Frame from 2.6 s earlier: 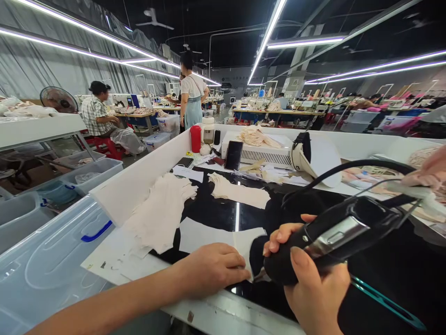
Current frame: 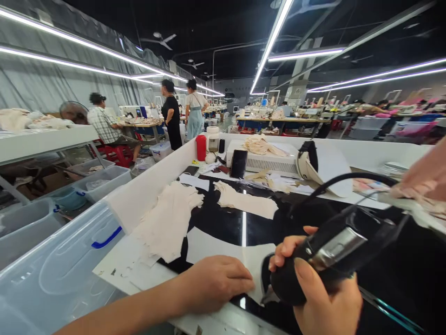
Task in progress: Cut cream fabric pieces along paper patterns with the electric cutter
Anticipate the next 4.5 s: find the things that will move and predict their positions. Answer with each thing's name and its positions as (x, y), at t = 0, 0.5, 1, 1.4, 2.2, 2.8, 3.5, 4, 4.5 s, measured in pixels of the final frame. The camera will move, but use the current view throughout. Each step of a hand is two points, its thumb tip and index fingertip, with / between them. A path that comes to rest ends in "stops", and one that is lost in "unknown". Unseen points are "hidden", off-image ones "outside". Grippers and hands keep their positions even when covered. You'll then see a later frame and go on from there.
black electric cutter: (333, 254) (344, 237) (355, 220) (367, 227) (359, 227) (363, 227) stops
pale grey-white fabric piece: (229, 252) (231, 259) (234, 265) (217, 254) (214, 254) (213, 253) (213, 252) stops

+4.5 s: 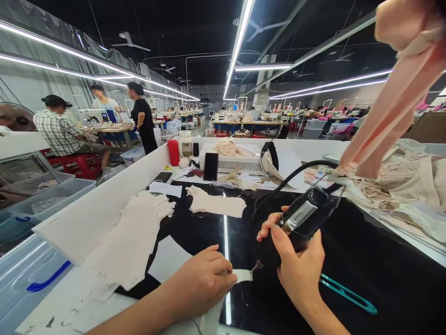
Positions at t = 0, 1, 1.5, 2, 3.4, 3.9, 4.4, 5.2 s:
black electric cutter: (302, 219) (284, 219) (293, 220) (295, 226) hidden hidden (313, 243) (313, 249)
pale grey-white fabric piece: (183, 262) (186, 265) (185, 265) (185, 265) (183, 262) (191, 263) (200, 265) (197, 266)
right hand: (269, 220)/(281, 214) (256, 218)/(270, 211) (266, 218)/(280, 209) (264, 223)/(276, 214) unknown

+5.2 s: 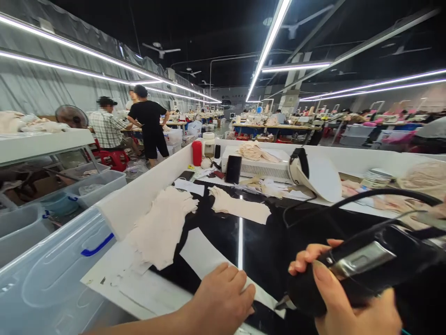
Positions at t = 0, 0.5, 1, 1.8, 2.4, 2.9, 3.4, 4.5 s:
black electric cutter: (359, 267) hidden hidden (359, 259) (364, 268) (355, 255) (327, 243) (328, 250)
pale grey-white fabric piece: (218, 262) (219, 265) (220, 269) (223, 272) stops

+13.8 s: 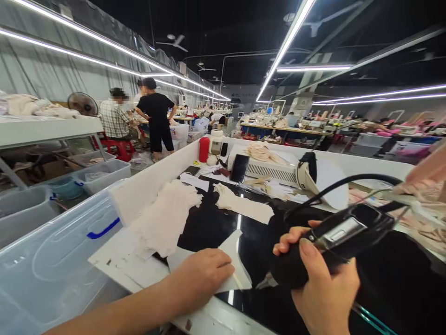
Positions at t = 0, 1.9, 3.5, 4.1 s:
black electric cutter: (333, 242) (319, 248) (321, 251) (329, 246)
pale grey-white fabric piece: (226, 261) (215, 262) (220, 256) (221, 258)
left hand: (221, 274)/(235, 275) (247, 294)/(243, 293) (243, 292)/(244, 287) (239, 293)/(245, 289)
right hand: (297, 235)/(312, 228) (287, 242)/(302, 236) (284, 242)/(302, 234) (291, 238)/(306, 231)

